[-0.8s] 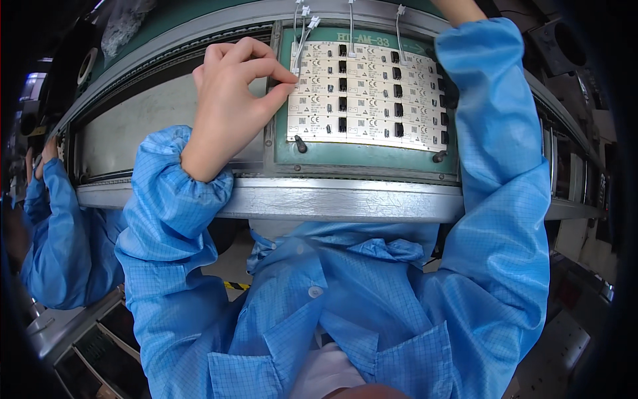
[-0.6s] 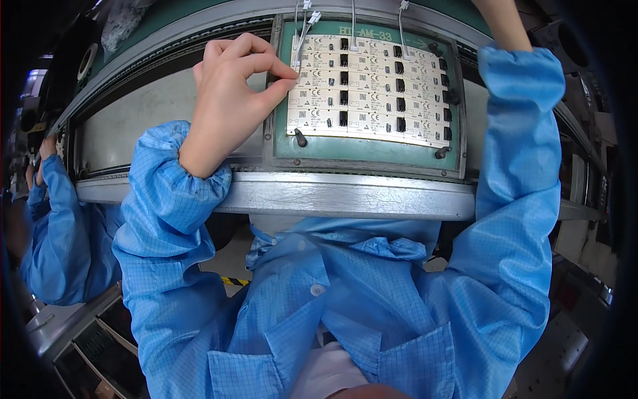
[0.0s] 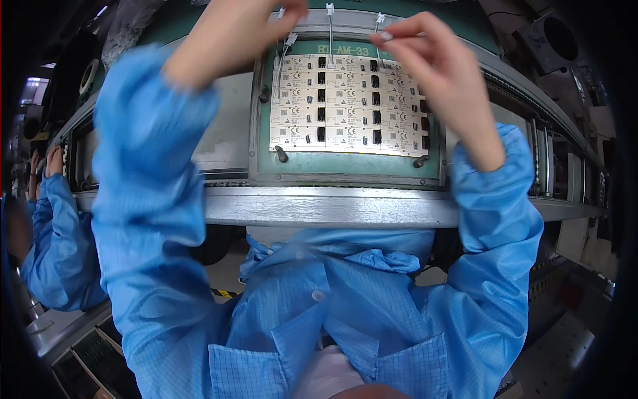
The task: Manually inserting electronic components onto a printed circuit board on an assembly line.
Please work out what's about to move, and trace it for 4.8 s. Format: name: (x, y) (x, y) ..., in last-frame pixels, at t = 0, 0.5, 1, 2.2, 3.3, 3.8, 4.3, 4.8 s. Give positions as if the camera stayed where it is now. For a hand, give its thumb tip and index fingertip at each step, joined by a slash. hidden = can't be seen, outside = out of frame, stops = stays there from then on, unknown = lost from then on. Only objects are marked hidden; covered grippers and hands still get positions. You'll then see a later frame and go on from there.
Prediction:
gray wire with white connectors: (371, 38) (336, 54) (336, 52) (335, 57) stops
gray wire with white connectors: hidden hidden hidden hidden (395, 27) (333, 61) stops
left hand: (290, 27)/(296, 20) outside outside (272, 126)/(277, 117) (261, 135)/(276, 122) outside outside outside
right hand: (391, 44)/(386, 35) (344, 84)/(345, 78) (357, 95)/(345, 87) outside (431, 45)/(415, 29) (346, 95)/(344, 86) (345, 92)/(341, 82) (341, 94)/(340, 88)

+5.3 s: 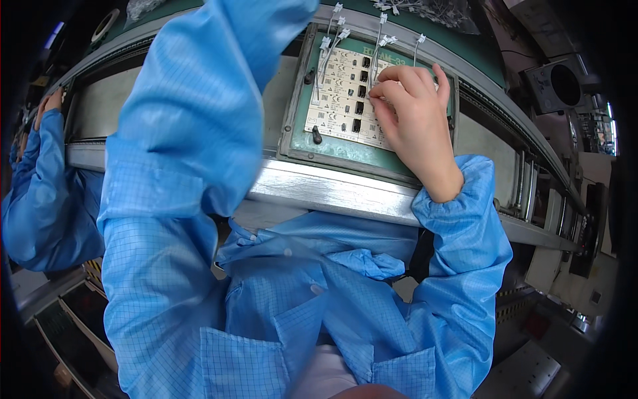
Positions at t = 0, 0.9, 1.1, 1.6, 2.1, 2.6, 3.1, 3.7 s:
gray wire with white connectors: hidden hidden hidden hidden hidden (481, 68) (475, 70) (428, 64)
left hand: outside (302, 116)/(302, 112) (294, 114)/(308, 107) (293, 117)/(297, 113) (297, 118)/(300, 112) (293, 110)/(301, 105) (280, 130)/(306, 120) outside
right hand: (379, 98)/(377, 96) outside outside unknown

